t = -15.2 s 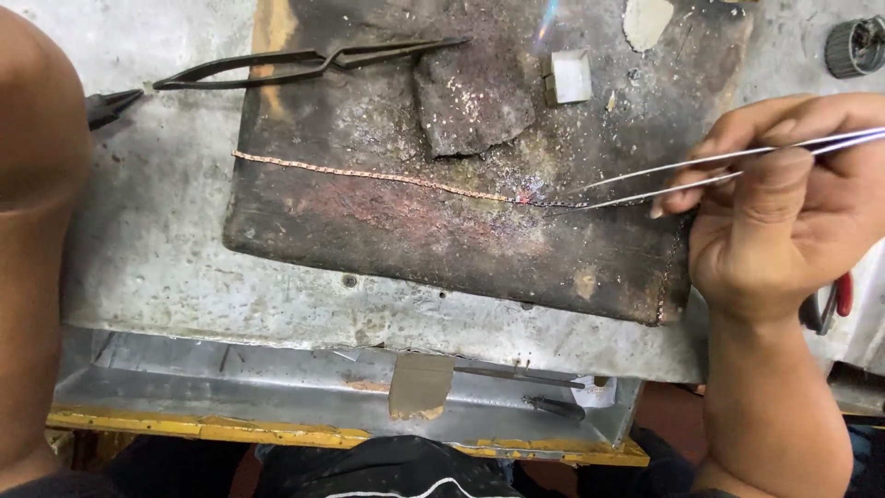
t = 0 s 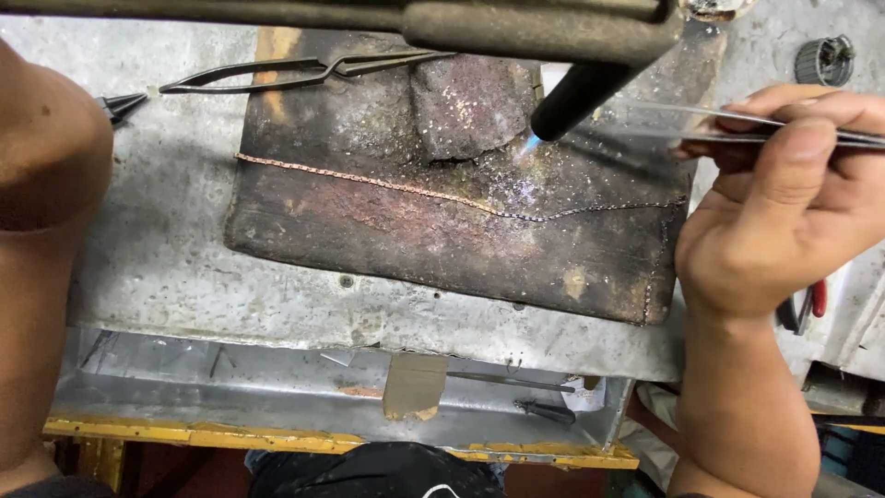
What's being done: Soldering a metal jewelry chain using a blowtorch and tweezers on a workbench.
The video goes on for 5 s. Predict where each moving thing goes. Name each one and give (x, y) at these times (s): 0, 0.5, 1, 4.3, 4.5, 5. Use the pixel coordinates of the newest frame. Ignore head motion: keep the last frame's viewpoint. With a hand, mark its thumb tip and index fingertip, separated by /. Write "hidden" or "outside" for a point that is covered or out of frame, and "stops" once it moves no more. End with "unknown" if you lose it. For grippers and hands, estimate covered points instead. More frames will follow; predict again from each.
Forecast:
brass blowtorch: (373, 14) (384, 131) (402, 126) hidden (390, 138) (390, 131)
silver tweezers: (747, 127) (702, 154) (708, 152) (694, 143) stops
left hand: (33, 107)/(33, 87) (47, 112)/(35, 91) (50, 118)/(62, 131) unknown
right hand: (811, 127)/(793, 123) (749, 133)/(739, 139) (747, 134)/(732, 148) (776, 129)/(746, 130) (777, 127)/(750, 128) (782, 128)/(750, 120)

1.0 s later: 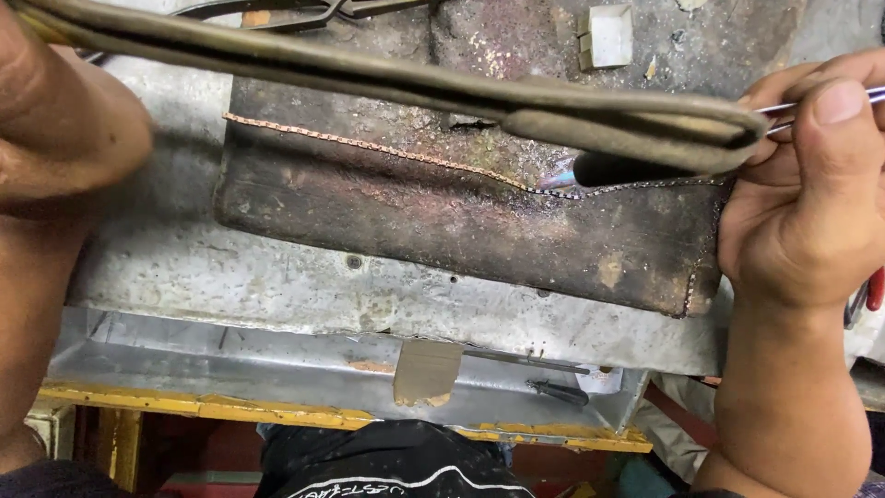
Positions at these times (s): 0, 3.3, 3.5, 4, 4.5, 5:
brass blowtorch: (415, 86) hidden (401, 99) (401, 91) (401, 96) (401, 104)
silver tweezers: (777, 118) (756, 107) (756, 106) (762, 104) (759, 103) (755, 105)
right hand: (833, 95)/(807, 113) (867, 90)/(825, 91) (869, 87)/(830, 89) (874, 88)/(831, 78) (879, 84)/(828, 85) (872, 85)/(829, 87)

